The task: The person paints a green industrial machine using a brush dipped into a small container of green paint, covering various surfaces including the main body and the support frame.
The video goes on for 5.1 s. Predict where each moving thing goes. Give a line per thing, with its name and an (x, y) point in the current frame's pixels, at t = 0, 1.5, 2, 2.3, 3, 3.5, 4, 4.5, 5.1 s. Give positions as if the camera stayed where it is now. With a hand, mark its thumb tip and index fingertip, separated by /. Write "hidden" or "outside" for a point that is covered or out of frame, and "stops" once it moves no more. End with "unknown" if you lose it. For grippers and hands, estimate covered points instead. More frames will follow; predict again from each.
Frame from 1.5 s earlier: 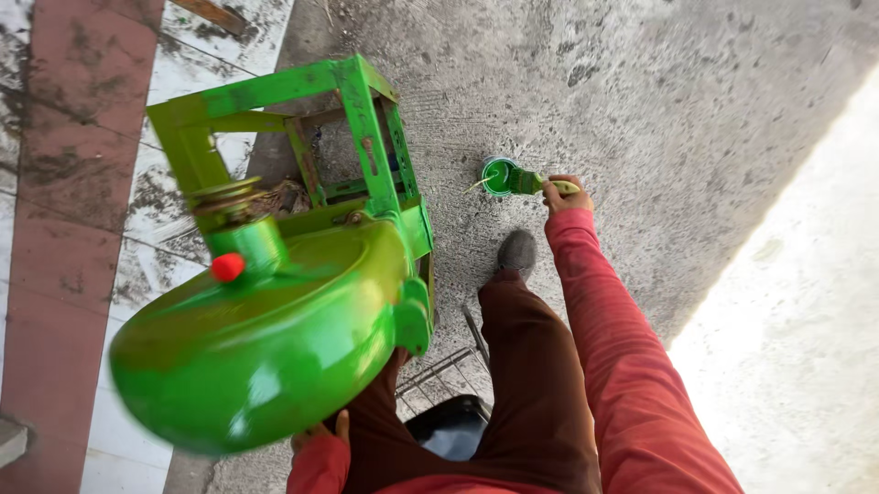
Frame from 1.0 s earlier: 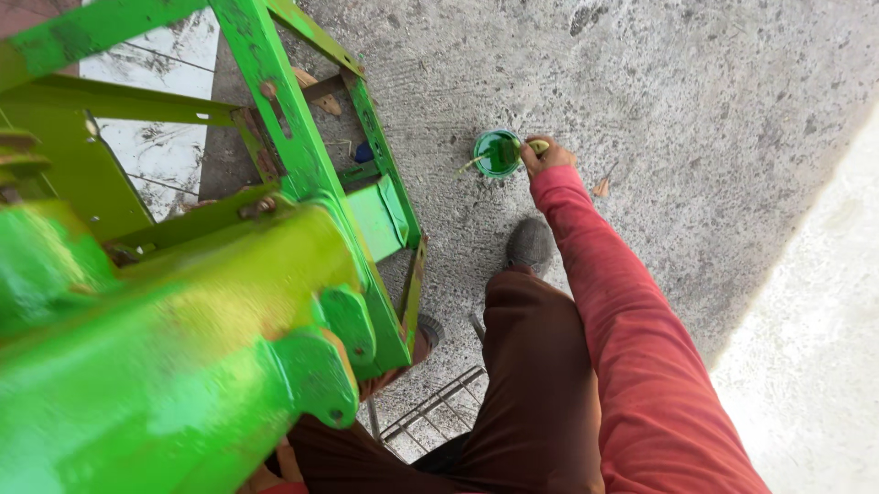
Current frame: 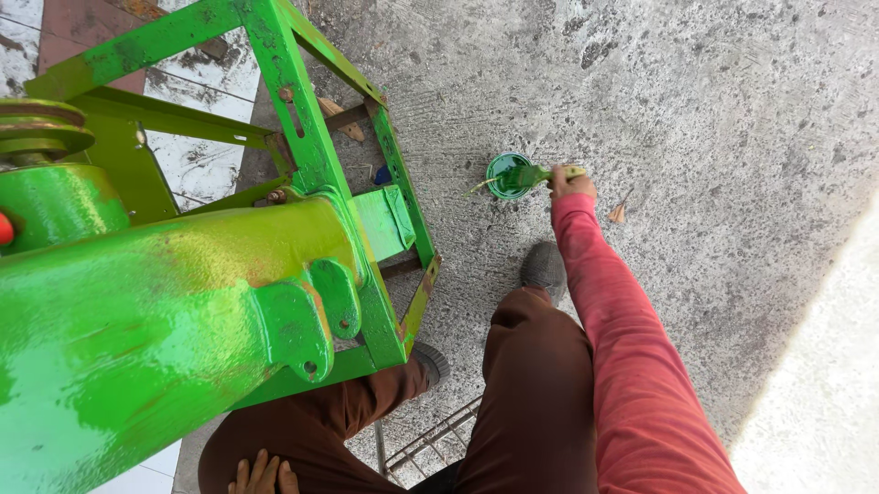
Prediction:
paintbrush with pale yellow-green handle: (538, 174) (548, 306) (466, 429) (428, 456) (422, 460) (419, 443) (435, 398) (437, 425) outside
left hand: (285, 450)/(274, 449) outside outside/(202, 477) (234, 492)/(213, 473) (231, 491)/(218, 472) outside/(211, 484) outside/(210, 484) outside/(206, 484) outside/(205, 486)
right hand: (558, 167)/(554, 173) (593, 328)/(581, 311) (494, 457)/(509, 436) (429, 462)/(441, 448) (411, 461)/(416, 456) (413, 449)/(415, 444) (455, 410)/(423, 409) (448, 431)/(423, 436) (399, 493)/outside

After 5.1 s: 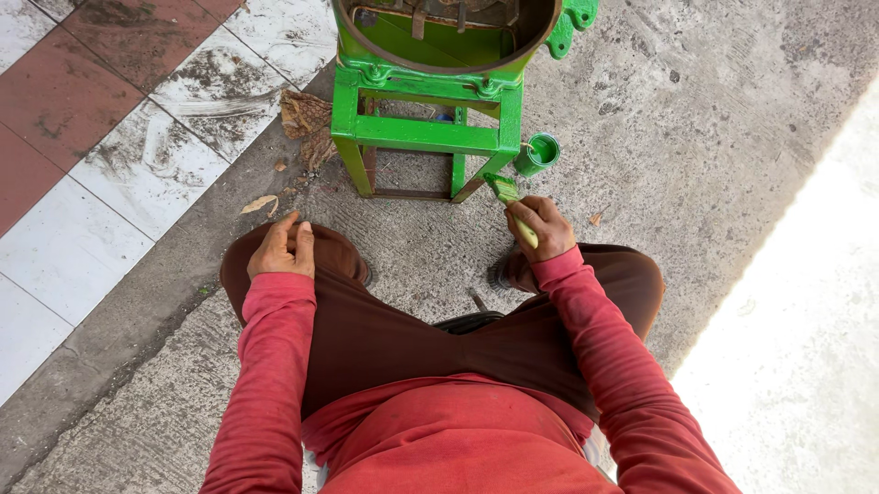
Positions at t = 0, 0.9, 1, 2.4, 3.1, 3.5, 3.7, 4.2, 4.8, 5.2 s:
paintbrush with pale yellow-green handle: (512, 206) (491, 188) (485, 181) (502, 185) (488, 196) (496, 199) (443, 209) (431, 185) (399, 181) (404, 182)
left hand: (308, 225)/(295, 213) (305, 225)/(292, 212) (305, 225)/(292, 212) (303, 229)/(291, 216) (304, 228)/(293, 217) (304, 228)/(292, 216) (306, 230)/(294, 218) (298, 231)/(288, 220) (250, 237)/(238, 234) (284, 236)/(253, 234)
right hand: (510, 216)/(512, 203) (493, 201)/(498, 187) (485, 192)/(490, 177) (502, 200)/(507, 186) (506, 220)/(494, 202) (503, 227)/(491, 209) (448, 233)/(443, 218) (427, 207)/(421, 194) (400, 206)/(397, 198) (401, 203)/(399, 195)

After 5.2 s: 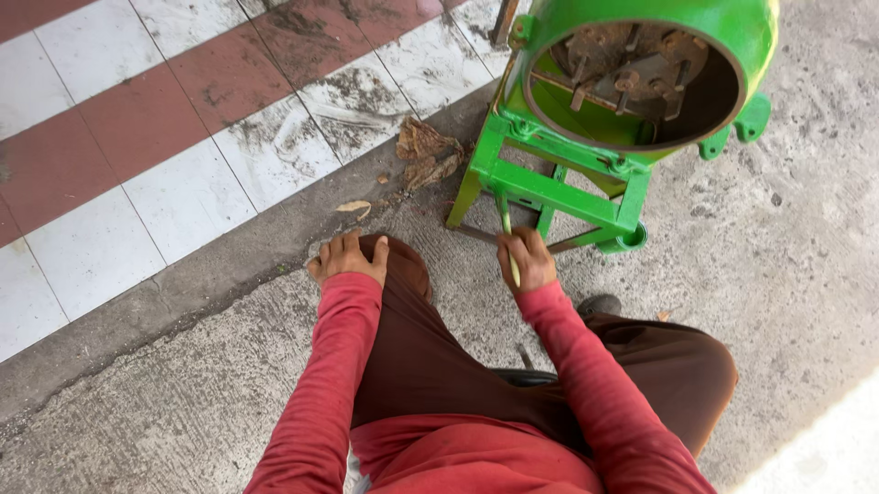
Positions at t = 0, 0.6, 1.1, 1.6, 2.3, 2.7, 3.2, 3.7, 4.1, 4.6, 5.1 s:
paintbrush with pale yellow-green handle: (507, 228) (489, 223) (497, 233) (488, 229) (522, 236) (532, 243) (534, 238) (575, 253) (520, 174) (522, 166) (547, 153)
left hand: (381, 243)/(354, 234) (363, 234)/(354, 233) stops
right hand: (498, 245)/(500, 238) (488, 245)/(490, 236) (489, 241)/(489, 232) (490, 254)/(489, 242) (505, 256)/(511, 246) (521, 254)/(524, 249) (516, 256)/(517, 250) (561, 259)/(567, 245) (523, 175)/(523, 170) (519, 164)/(523, 163) (539, 149)/(541, 147)

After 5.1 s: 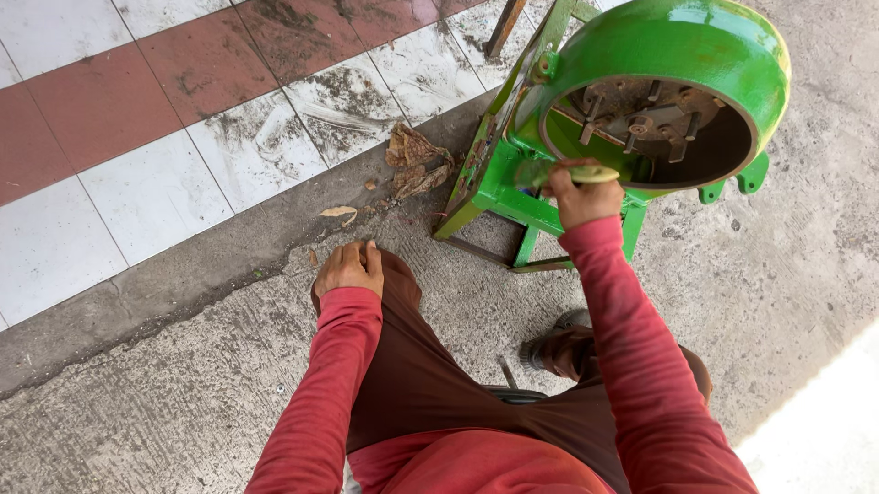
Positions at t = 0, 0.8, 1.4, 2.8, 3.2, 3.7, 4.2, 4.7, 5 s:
paintbrush with pale yellow-green handle: (560, 174) (520, 147) (500, 133) (657, 253) (512, 193) (630, 262) (611, 280) (672, 277) (622, 273)
left hand: (370, 245)/(360, 252) (368, 246)/(358, 253) (369, 247)/(359, 252) (368, 242)/(357, 248) (362, 241)/(353, 245) (369, 238)/(358, 244) (368, 235)/(356, 239) (430, 258)/(393, 229) (410, 251)/(373, 232)
right hand: (553, 171)/(554, 168) (505, 156)/(504, 145) (492, 148)/(494, 143) (650, 239)/(656, 250) (516, 197)/(519, 197) (619, 256)/(629, 251) (611, 285)/(618, 275) (679, 273)/(679, 272) (630, 272)/(628, 271)

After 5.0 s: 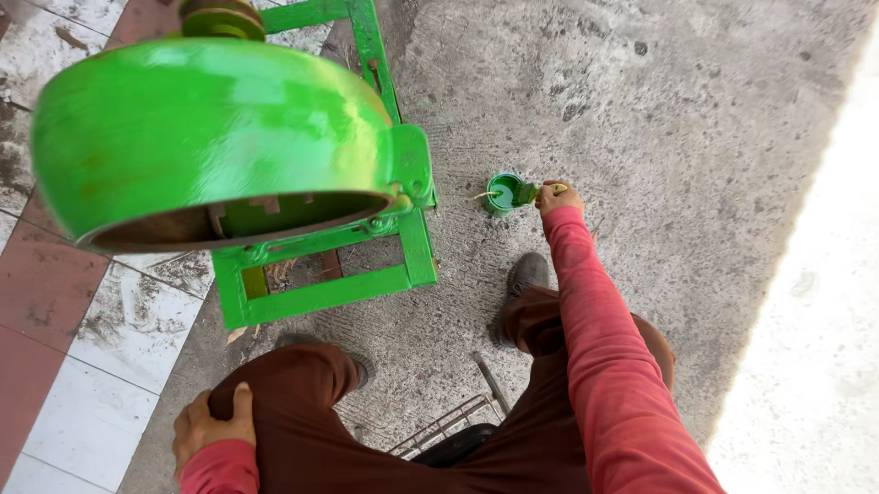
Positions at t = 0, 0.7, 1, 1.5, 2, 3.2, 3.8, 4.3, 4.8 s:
paintbrush with pale yellow-green handle: (537, 191) (528, 196) (529, 196) (532, 195) (540, 205) (534, 225) (512, 249) (313, 301) (323, 286)
left hand: (245, 387)/(203, 392) (207, 425)/(166, 437) (211, 424)/(173, 437) (222, 409)/(187, 422) (219, 409)/(182, 424) (218, 395)/(194, 397) (220, 397)/(196, 398) (222, 399)/(203, 401) (221, 402)/(204, 404)
right hand: (545, 185)/(544, 183) (528, 188)/(531, 189) (532, 191)/(533, 189) (565, 201)/(553, 203) (559, 222)/(543, 214) (588, 236)/(562, 232) (547, 271)/(554, 261) (323, 311)/(318, 308) (333, 295)/(326, 293)

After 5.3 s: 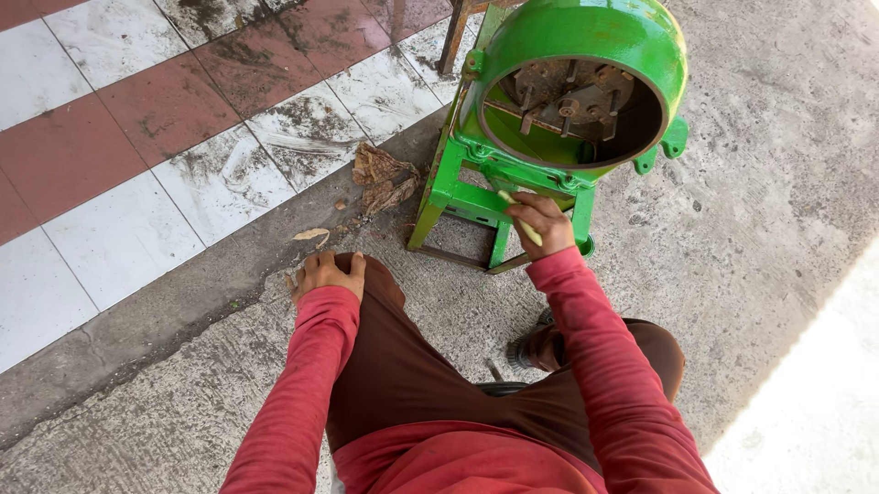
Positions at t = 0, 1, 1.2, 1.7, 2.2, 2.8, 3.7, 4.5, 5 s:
paintbrush with pale yellow-green handle: (512, 204) (536, 205) (519, 202) (528, 214) (545, 214) (500, 200) (487, 184) (517, 198) (495, 198)
right hand: (517, 218)/(515, 210) (540, 217)/(532, 211) (527, 216)/(521, 209) (535, 229)/(527, 221) (545, 225)/(541, 219) (502, 213)/(495, 205) (485, 190)/(483, 185) (508, 200)/(507, 194) (501, 208)/(501, 202)

